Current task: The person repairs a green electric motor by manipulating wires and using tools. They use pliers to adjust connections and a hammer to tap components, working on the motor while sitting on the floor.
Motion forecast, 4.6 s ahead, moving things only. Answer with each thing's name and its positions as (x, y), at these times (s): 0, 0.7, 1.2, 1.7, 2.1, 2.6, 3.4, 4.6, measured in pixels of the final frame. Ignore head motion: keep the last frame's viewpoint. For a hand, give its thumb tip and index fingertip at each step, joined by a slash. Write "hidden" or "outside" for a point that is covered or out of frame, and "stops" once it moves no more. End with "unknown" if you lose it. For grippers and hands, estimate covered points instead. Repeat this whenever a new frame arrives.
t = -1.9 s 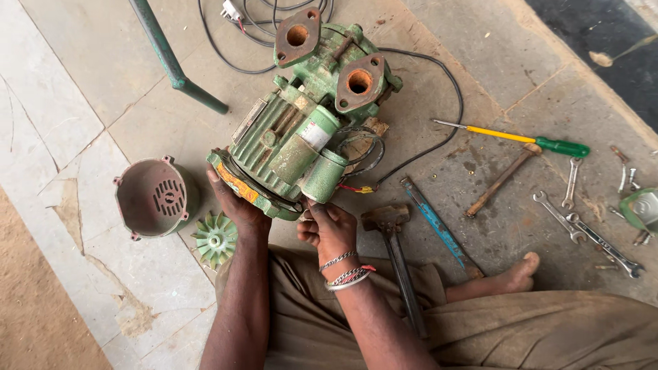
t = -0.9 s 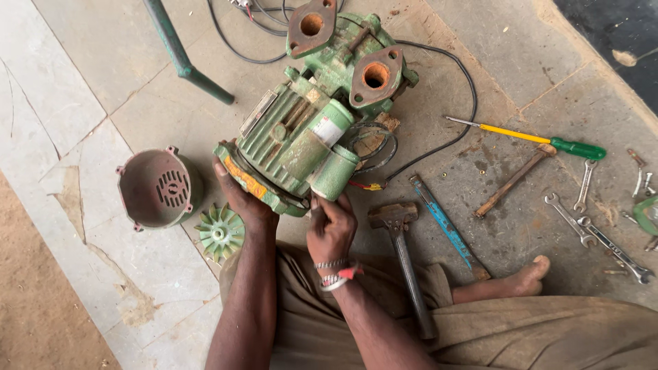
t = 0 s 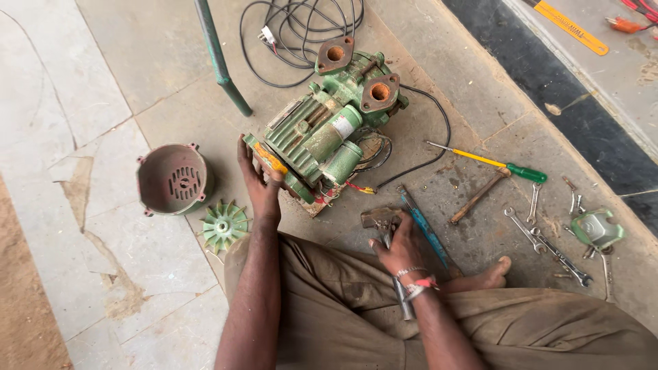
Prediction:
hammer with metal handle: (392, 252) (372, 253) (380, 249) (348, 247) (374, 251) (515, 260) (490, 262) (474, 274)
blue chisel: (428, 231) (428, 231) (428, 231) (428, 231) (428, 231) (425, 232) (358, 235) (358, 217)
left hand: (278, 174)/(239, 138) (290, 175)/(250, 140) (271, 167)/(246, 141) (265, 168)/(234, 137) (239, 162)/(223, 155) (421, 202)/(385, 190) (380, 271)/(391, 265) (390, 211)/(388, 196)
right hand: (375, 240)/(402, 209) (367, 235)/(362, 231) (375, 231)/(373, 233) (342, 228)/(341, 230) (361, 234)/(363, 232) (512, 237)/(506, 235) (484, 235)/(476, 231) (439, 281)/(446, 244)

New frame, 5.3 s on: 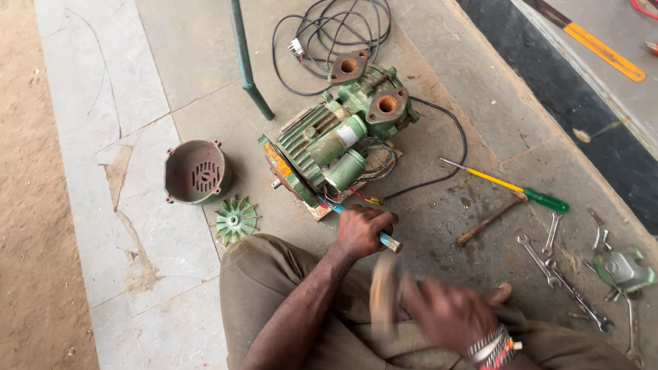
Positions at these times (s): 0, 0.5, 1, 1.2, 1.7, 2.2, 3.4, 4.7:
hammer with metal handle: (416, 303) (421, 312) (421, 297) (433, 283) (426, 300) (483, 264) (451, 237) (420, 48)
blue chisel: (360, 224) (360, 224) (361, 223) (364, 221) (359, 222) (343, 231) (300, 74) (329, 69)
left hand: (389, 233)/(391, 222) (387, 235)/(390, 222) (387, 235)/(391, 222) (390, 234)/(389, 221) (380, 237)/(390, 224) (372, 227)/(375, 229) (321, 84)/(333, 69) (347, 76)/(358, 72)
right hand: (414, 305)/(406, 269) (413, 309)/(399, 277) (419, 304)/(410, 269) (423, 300)/(414, 266) (428, 296)/(415, 258) (465, 257)/(476, 232) (439, 241)/(445, 228) (399, 36)/outside

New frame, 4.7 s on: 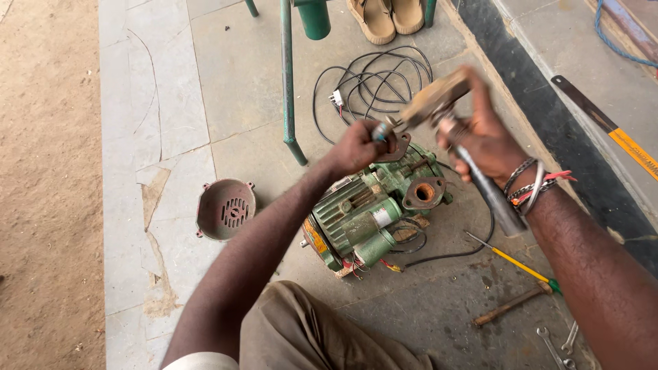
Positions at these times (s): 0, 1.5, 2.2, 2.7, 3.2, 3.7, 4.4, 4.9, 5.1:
hammer with metal handle: (463, 142) (446, 129) (519, 318) (520, 313) (537, 305) (508, 298) (513, 292) (501, 284) (554, 281)
blue chisel: (370, 141) (367, 141) (418, 270) (396, 256) (395, 251) (393, 246) (386, 240) stops
left hand: (385, 146)/(396, 145) (384, 153)/(390, 155) (466, 279)/(490, 272) (434, 259)/(446, 252) (428, 253)/(436, 244) (425, 248)/(431, 238) (421, 234)/(433, 227) (426, 240)/(430, 229) (425, 238)/(430, 227)
right hand: (443, 128)/(467, 68) (436, 103)/(457, 24) (519, 304)/(563, 258) (523, 300)/(578, 252) (529, 289)/(599, 254) (568, 278)/(560, 232) (499, 284)/(538, 233) (554, 263)/(549, 221) (545, 266)/(581, 230)

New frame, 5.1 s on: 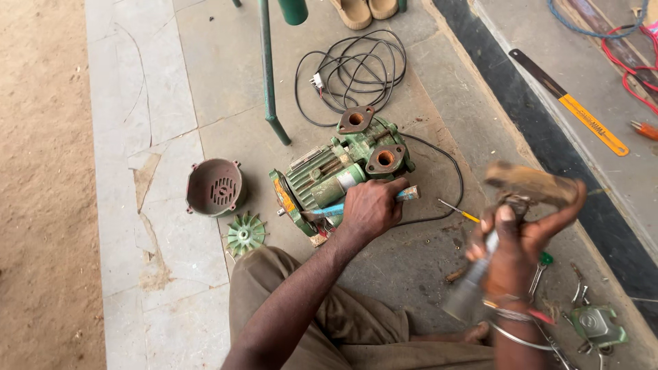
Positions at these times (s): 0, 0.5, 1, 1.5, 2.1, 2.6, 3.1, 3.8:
hammer with metal handle: (506, 228) (475, 236) (457, 232) (504, 217) (491, 217) (456, 228) (501, 206) (462, 214)
left hand: (396, 200)/(400, 190) (392, 197)/(402, 180) (391, 194)/(399, 177) (391, 196)/(399, 179) (386, 194)/(393, 182) (387, 193)/(395, 180) (392, 190)/(399, 177) (394, 186)/(401, 175)
right hand: (496, 213)/(530, 183) (456, 225)/(493, 179) (508, 204)/(493, 188) (489, 199)/(504, 178) (469, 201)/(519, 164) (442, 224)/(485, 174) (496, 192)/(503, 175) (471, 184)/(516, 155)

